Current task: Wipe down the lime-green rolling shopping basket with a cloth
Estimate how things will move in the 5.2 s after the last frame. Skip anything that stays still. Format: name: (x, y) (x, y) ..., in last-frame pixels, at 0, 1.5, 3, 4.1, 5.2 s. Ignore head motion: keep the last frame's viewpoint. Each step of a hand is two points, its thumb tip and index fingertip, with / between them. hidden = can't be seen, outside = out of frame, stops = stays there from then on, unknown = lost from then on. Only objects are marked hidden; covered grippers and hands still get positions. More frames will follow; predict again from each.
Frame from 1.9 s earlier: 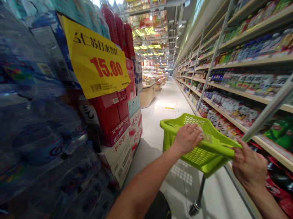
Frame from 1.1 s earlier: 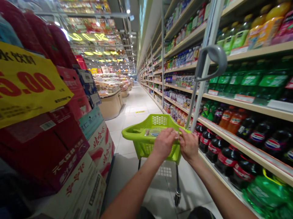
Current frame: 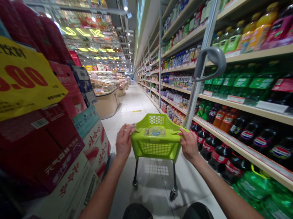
pale patterned cloth: (132, 128) (150, 129) (178, 129) (184, 124) (153, 141)
left hand: (135, 134)/(138, 128) (147, 134)/(152, 127) (154, 142)/(151, 131) (151, 144)/(148, 133) (148, 143)/(144, 136)
right hand: (182, 138)/(178, 129) (184, 137)/(181, 127) (179, 133)/(176, 129) (185, 125)/(182, 125) (162, 140)/(156, 137)

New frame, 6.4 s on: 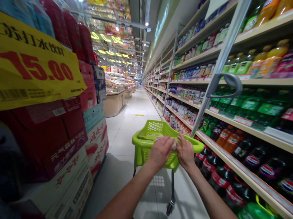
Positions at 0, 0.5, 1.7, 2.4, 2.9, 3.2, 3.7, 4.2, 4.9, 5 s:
lime-green shopping cart: (160, 143) (160, 143) (151, 149) (147, 159) (149, 161) (152, 160) (156, 160) (154, 160) (145, 160) (145, 160)
pale patterned cloth: (171, 144) (162, 137) (158, 150) (148, 154) (140, 154) (134, 155) (135, 157) (141, 160) (155, 176) (149, 174)
left hand: (168, 147)/(171, 140) (163, 145)/(167, 143) (156, 157)/(162, 152) (141, 159)/(148, 154) (135, 162)/(142, 156) (132, 159)/(135, 150) (127, 163)/(134, 157) (132, 167)/(139, 158) (144, 174)/(144, 167) (147, 176)/(146, 168)
right hand: (177, 142)/(179, 132) (175, 143)/(177, 133) (182, 149)/(177, 148) (187, 155)/(188, 152) (183, 157)/(182, 153) (184, 158)/(184, 154) (189, 155)/(190, 153) (192, 154)/(191, 153) (170, 172)/(168, 169) (162, 176)/(161, 171)

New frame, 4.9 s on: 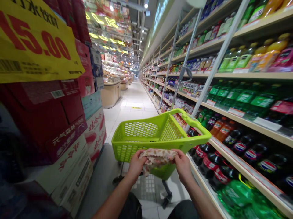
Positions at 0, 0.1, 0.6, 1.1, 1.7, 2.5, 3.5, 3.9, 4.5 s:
pale patterned cloth: (157, 159) (152, 157) (159, 156) (153, 166) (195, 138) (198, 138) (162, 139) (130, 151) (137, 148)
left hand: (146, 157)/(146, 151) (149, 159)/(148, 152) (154, 159)/(151, 160) (157, 161)/(157, 161) (137, 147)/(138, 139) (137, 149)/(139, 139) (129, 153)/(132, 140) (117, 152)/(122, 138) (125, 151)/(130, 140)
right hand: (171, 154)/(169, 152) (164, 157)/(162, 154) (161, 152)/(160, 146) (155, 177)/(151, 161) (195, 141)/(190, 134) (195, 145)/(195, 135) (162, 148)/(158, 141) (131, 157)/(127, 152) (138, 155)/(132, 151)

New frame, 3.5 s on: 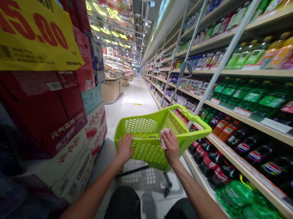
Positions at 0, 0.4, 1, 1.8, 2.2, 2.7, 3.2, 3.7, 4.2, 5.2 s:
pale patterned cloth: (164, 137) (131, 148) (138, 145) (155, 143) (161, 149) (174, 139) (196, 135) (204, 134) (185, 134) (158, 139)
left hand: (130, 149)/(133, 137) (117, 148)/(123, 135) (125, 148)/(131, 137) (140, 149)/(146, 138) (145, 149)/(152, 138) (150, 150)/(157, 137) (152, 151)/(157, 138) unknown
right hand: (164, 146)/(160, 139) (132, 154)/(128, 149) (139, 152)/(133, 148) (156, 151)/(151, 145) (163, 153)/(158, 148) (177, 147)/(172, 141) (194, 142)/(191, 134) (201, 140)/(199, 133) (186, 137)/(181, 132) (166, 142)/(159, 137)

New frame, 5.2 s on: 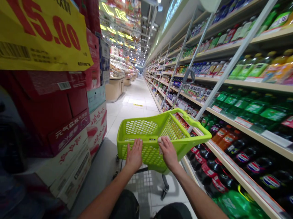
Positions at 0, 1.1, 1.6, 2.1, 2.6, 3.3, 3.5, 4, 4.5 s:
lime-green shopping cart: (157, 141) (161, 135) (162, 133) (163, 134) (165, 134) (168, 137) stops
pale patterned cloth: (160, 144) (159, 140) (150, 148) (155, 161) (167, 163) (154, 176) (157, 161) (171, 165) (171, 169)
left hand: (138, 156)/(141, 141) (138, 158)/(140, 143) (137, 162)/(141, 147) (141, 160)/(148, 147) (144, 156)/(151, 146) (145, 157)/(153, 148) (147, 157)/(154, 148) (158, 160)/(160, 153) (158, 166)/(161, 153)
right hand: (168, 147)/(162, 141) (158, 143)/(155, 138) (155, 150)/(151, 144) (155, 165)/(152, 159) (166, 170)/(166, 162) (155, 174)/(149, 168) (157, 169)/(154, 161) (173, 172)/(169, 163) (175, 180)/(170, 168)

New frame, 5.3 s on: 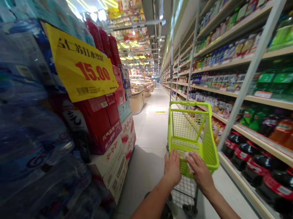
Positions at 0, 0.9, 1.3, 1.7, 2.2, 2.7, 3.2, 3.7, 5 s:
lime-green shopping cart: (191, 140) (187, 143) (185, 143) (190, 144) (187, 142) (186, 141) (187, 143) stops
pale patterned cloth: (189, 161) (191, 164) (195, 163) (177, 158) (170, 153) (176, 155) (179, 158) (176, 154) (175, 153)
left hand: (180, 170)/(179, 154) (187, 165)/(188, 160) (191, 169)/(194, 162) (179, 161)/(181, 155) (184, 160)/(185, 155) (185, 162)/(188, 156) (189, 167)/(192, 160) (183, 162)/(187, 156) (180, 158)/(183, 153)
right hand: (198, 167)/(189, 160) (196, 172)/(197, 159) (197, 167)/(198, 156) (203, 165)/(204, 154) (201, 165)/(201, 154) (200, 166)/(199, 155) (199, 168)/(198, 158) (199, 165)/(198, 155) (205, 170)/(203, 159)

